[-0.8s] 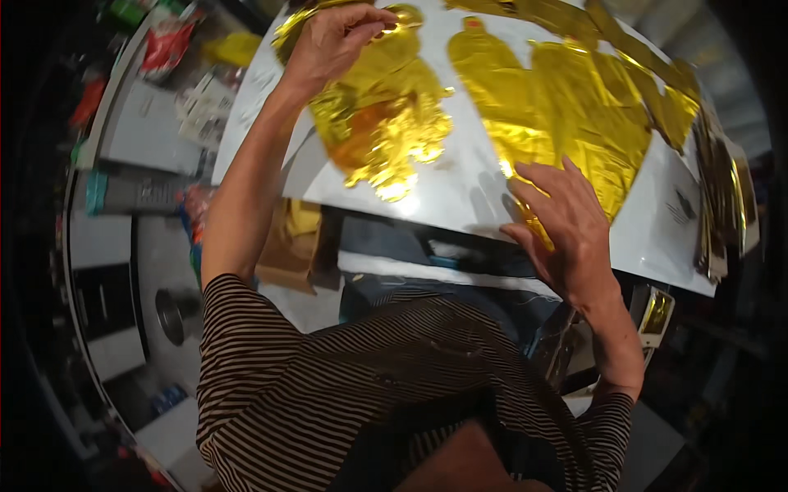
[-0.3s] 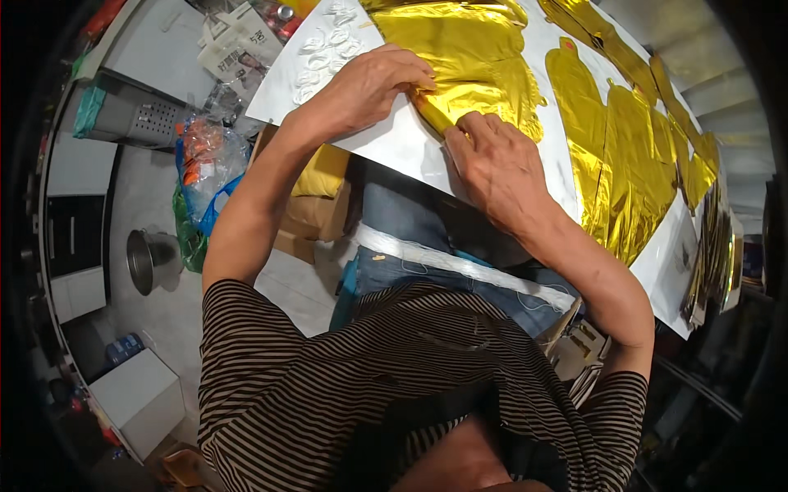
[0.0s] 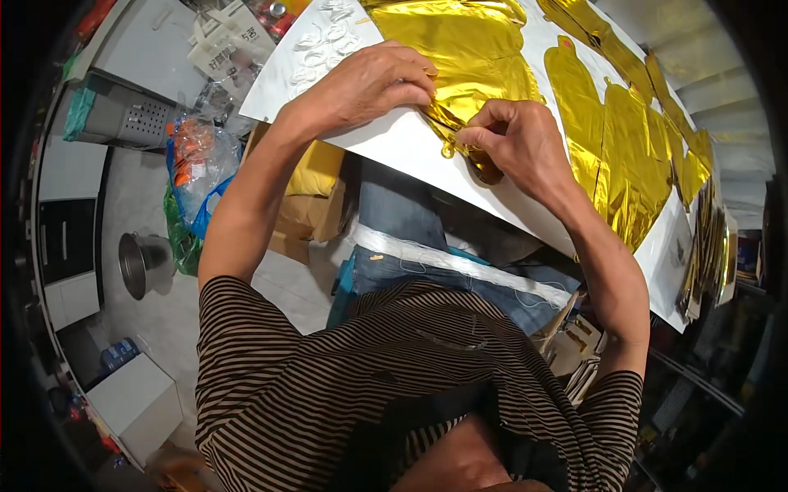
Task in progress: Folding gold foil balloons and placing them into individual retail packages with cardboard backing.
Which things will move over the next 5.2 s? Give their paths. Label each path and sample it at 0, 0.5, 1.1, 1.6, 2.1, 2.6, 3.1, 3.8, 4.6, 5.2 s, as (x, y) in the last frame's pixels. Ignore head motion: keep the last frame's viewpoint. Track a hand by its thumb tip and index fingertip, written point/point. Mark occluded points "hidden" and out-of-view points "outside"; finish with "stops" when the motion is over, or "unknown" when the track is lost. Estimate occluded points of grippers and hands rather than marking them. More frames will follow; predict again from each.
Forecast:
wide gold foil balloon: (465, 61) (463, 58) (469, 24) outside (679, 80) (623, 178) (618, 201) (612, 196) (631, 179) (631, 179)
left hand: (422, 93)/(425, 84) (441, 80)/(431, 73) (419, 36)/(421, 11) (435, 78)/(434, 47) (666, 15)/(676, 42) (622, 71)/(623, 74) (631, 93)/(620, 87) (618, 85)/(613, 76) (548, 57)/(535, 31) (538, 67)/(518, 39)
right hand: (463, 135)/(475, 133) (465, 111)/(472, 113) (490, 52)/(499, 70) unknown

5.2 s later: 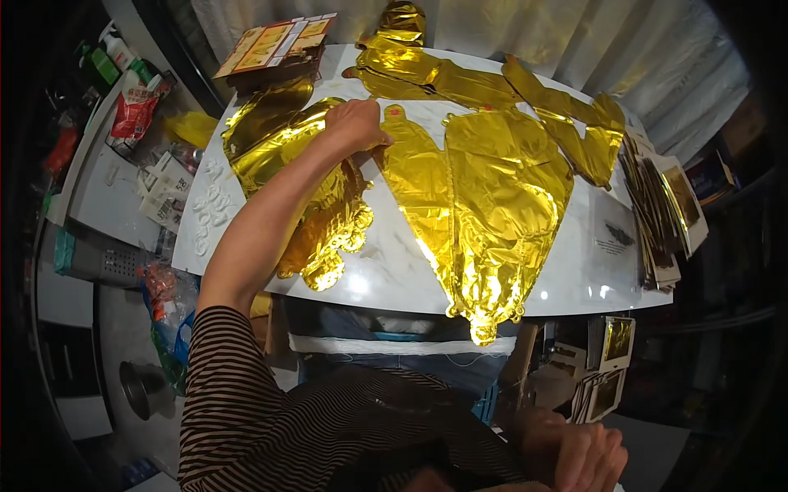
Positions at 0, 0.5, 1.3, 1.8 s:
narrow gold foil balloon with red tab: (416, 176) (428, 177) (437, 190) (479, 208)
left hand: (390, 147)/(368, 128) (407, 142)/(377, 115) (428, 154)/(425, 148) (448, 165)/(453, 154)
right hand: outside (536, 223)/(540, 211) (494, 226)/(500, 212) (492, 226)/(497, 212)

